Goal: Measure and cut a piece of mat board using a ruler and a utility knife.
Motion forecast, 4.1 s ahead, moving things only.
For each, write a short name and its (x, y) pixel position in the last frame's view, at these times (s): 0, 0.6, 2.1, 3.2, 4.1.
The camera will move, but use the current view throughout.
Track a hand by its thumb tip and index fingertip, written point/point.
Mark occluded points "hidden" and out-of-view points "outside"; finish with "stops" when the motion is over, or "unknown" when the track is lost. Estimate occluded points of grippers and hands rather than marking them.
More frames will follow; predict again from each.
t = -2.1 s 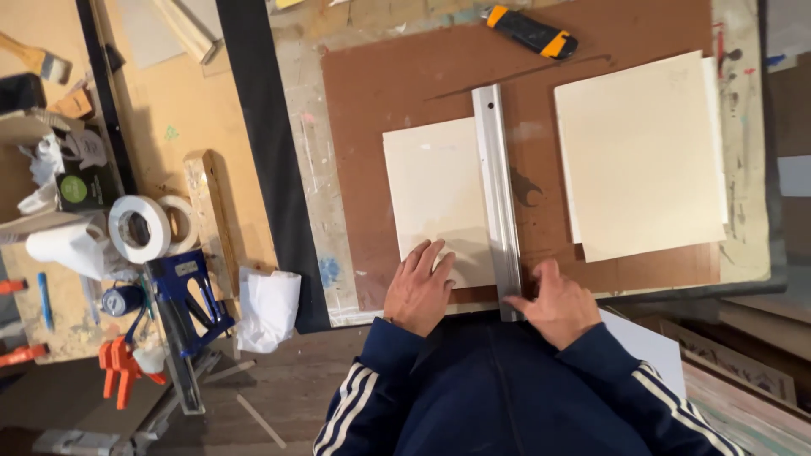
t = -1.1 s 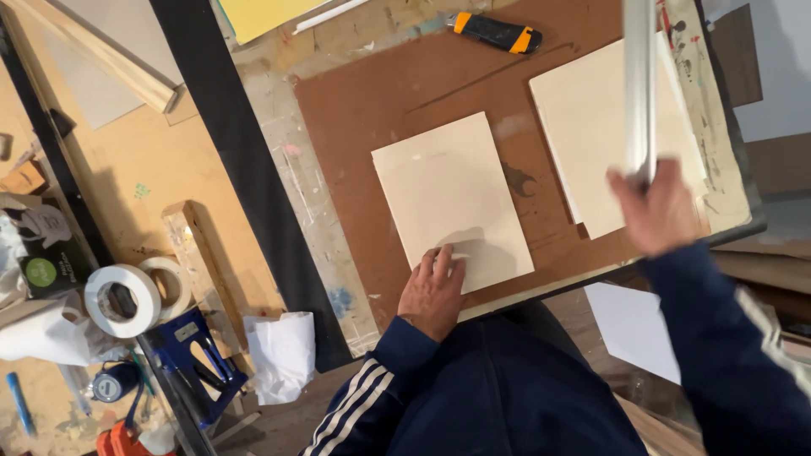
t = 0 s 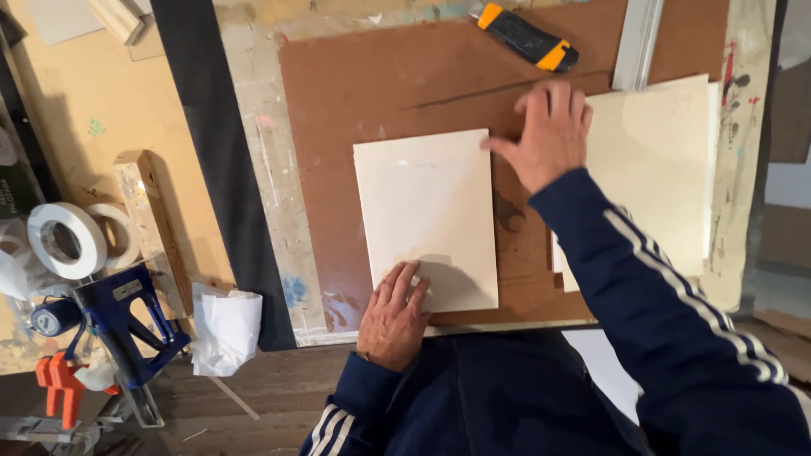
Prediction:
small cream mat board: (427, 222) (427, 222) (462, 252) (468, 262) (443, 217)
left hand: (426, 314)/(426, 278) (425, 319)/(430, 277) (401, 214)/(396, 184) (408, 265)/(395, 232) (401, 262)/(390, 231)
right hand: (485, 144)/(524, 110) (491, 202)/(524, 178) (501, 350)/(513, 341) (493, 330)/(501, 323) (512, 260)/(520, 244)

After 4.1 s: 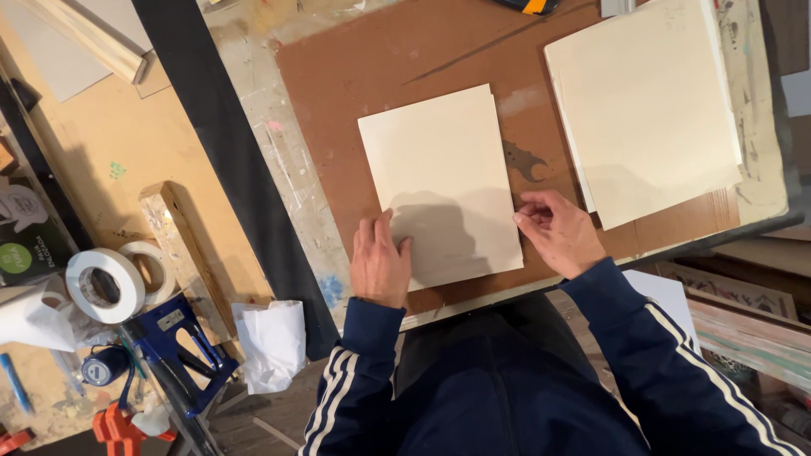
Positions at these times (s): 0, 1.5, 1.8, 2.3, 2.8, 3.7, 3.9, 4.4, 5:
small cream mat board: (441, 187) (427, 169) stops
left hand: (407, 240)/(389, 211) (452, 157)/(446, 132) (463, 195)/(451, 136) (476, 196)/(445, 135) (477, 197)/(446, 136) (479, 194)/(446, 132) (479, 194)/(446, 133) (478, 193)/(445, 130) (468, 194)/(451, 133)
right hand: (519, 216)/(525, 199) (514, 240)/(506, 216) (491, 179)/(484, 145) (475, 159)/(478, 114) (470, 144)/(476, 96) (479, 79)/(500, 83) (480, 78)/(498, 80) (478, 90)/(497, 88) (488, 165)/(507, 158)

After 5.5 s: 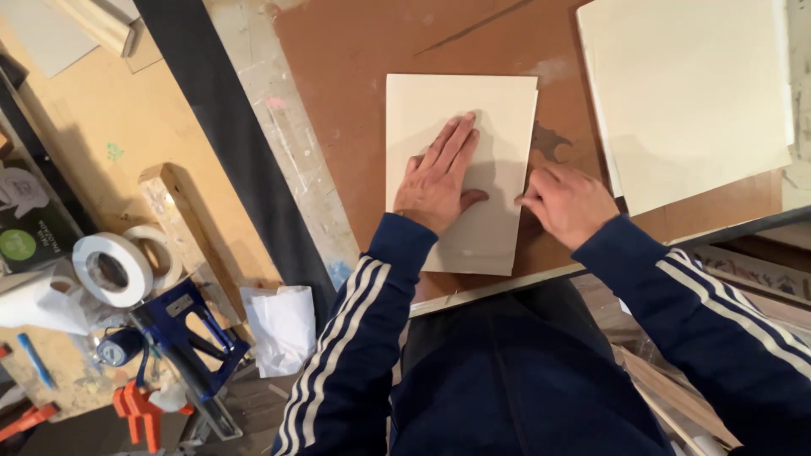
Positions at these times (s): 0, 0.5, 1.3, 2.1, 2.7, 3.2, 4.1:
left hand: (479, 203)/(473, 136) (462, 292)/(468, 218) (469, 284)/(463, 213) (492, 278)/(465, 212) (491, 270)/(459, 208) (488, 267)/(461, 207) (485, 259)/(463, 208)
right hand: (520, 202)/(541, 197) (529, 205)/(515, 183) (519, 281)/(504, 253) (538, 269)/(525, 236) (509, 177)/(532, 176) (508, 191)/(533, 189) (519, 220)/(541, 217)

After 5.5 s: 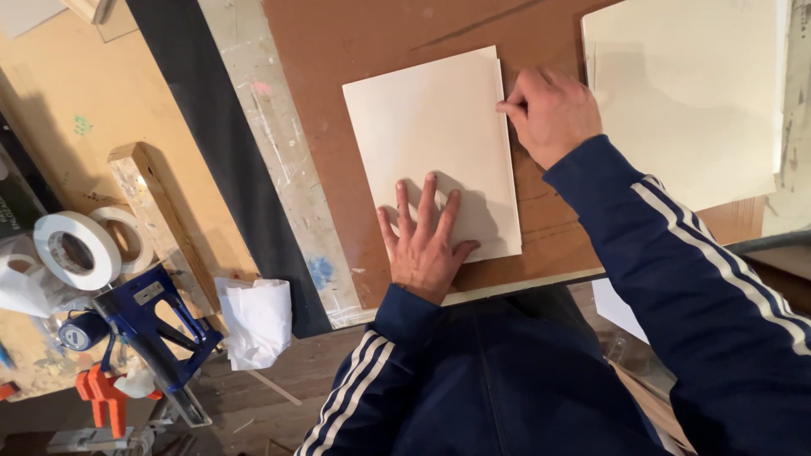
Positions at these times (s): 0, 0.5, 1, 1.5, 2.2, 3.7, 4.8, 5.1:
silver metal ruler: hidden outside hidden hidden (548, 110) (547, 127) (551, 134) (549, 135)
left hand: (475, 248)/(457, 192) (475, 249)/(458, 191) (502, 165)/(500, 87) (501, 128)/(495, 41) (511, 69)/(525, 29) (533, 98)/(539, 14) (536, 101)/(541, 17) (534, 103)/(534, 19)
right hand: (501, 110)/(526, 107) (522, 31)/(545, 30) unknown

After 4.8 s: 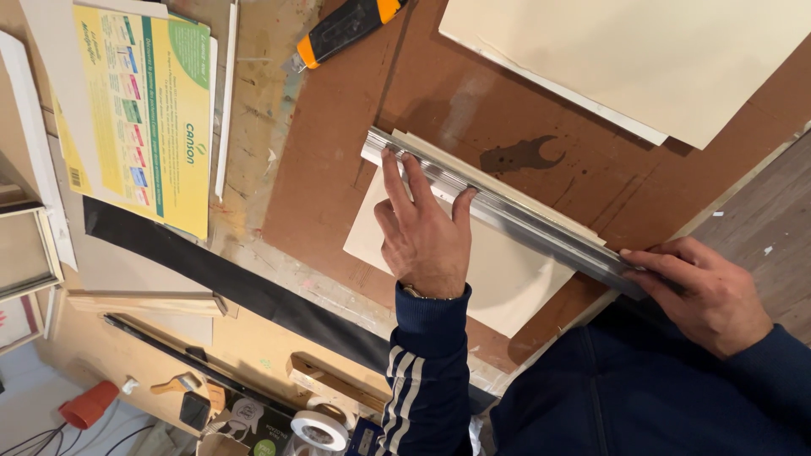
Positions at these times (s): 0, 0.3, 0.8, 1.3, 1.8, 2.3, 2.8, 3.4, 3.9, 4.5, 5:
silver metal ruler: (507, 213) (507, 214) (507, 215) (505, 214) (502, 214) (495, 217) (504, 210) (537, 195) (545, 196) (556, 158) (586, 147)
left hand: (474, 194)/(405, 156) (477, 194)/(406, 158) (477, 194)/(407, 158) (475, 195)/(405, 159) (475, 195)/(406, 160) (477, 197)/(408, 162) (478, 198)/(410, 163) (476, 316)/(469, 323) (457, 429)/(451, 427) outside outside
right hand: (634, 281)/(628, 254) (634, 284)/(628, 257) (635, 282)/(630, 256) (634, 278)/(629, 254) (632, 280)/(628, 255) (635, 284)/(630, 259) (637, 283)/(637, 261) (646, 296)/(660, 281) (650, 311)/(669, 293) (670, 256)/(684, 252) (694, 244)/(702, 246)

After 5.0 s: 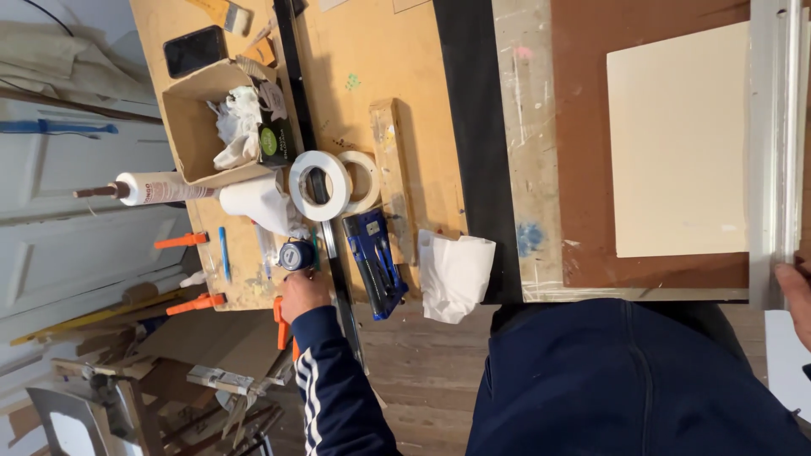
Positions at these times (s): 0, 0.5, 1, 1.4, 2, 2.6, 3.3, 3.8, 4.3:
silver metal ruler: (776, 146) (763, 144) (763, 144) (774, 130) outside outside stops
teal pencil: (286, 241) (275, 249) outside outside outside outside outside outside outside
left hand: (319, 271)/(310, 274) (308, 277)/(292, 271) outside outside outside (723, 82)/(715, 27) (717, 95)/(710, 43) stops
right hand: (779, 271)/(767, 277) outside outside outside outside outside outside outside outside

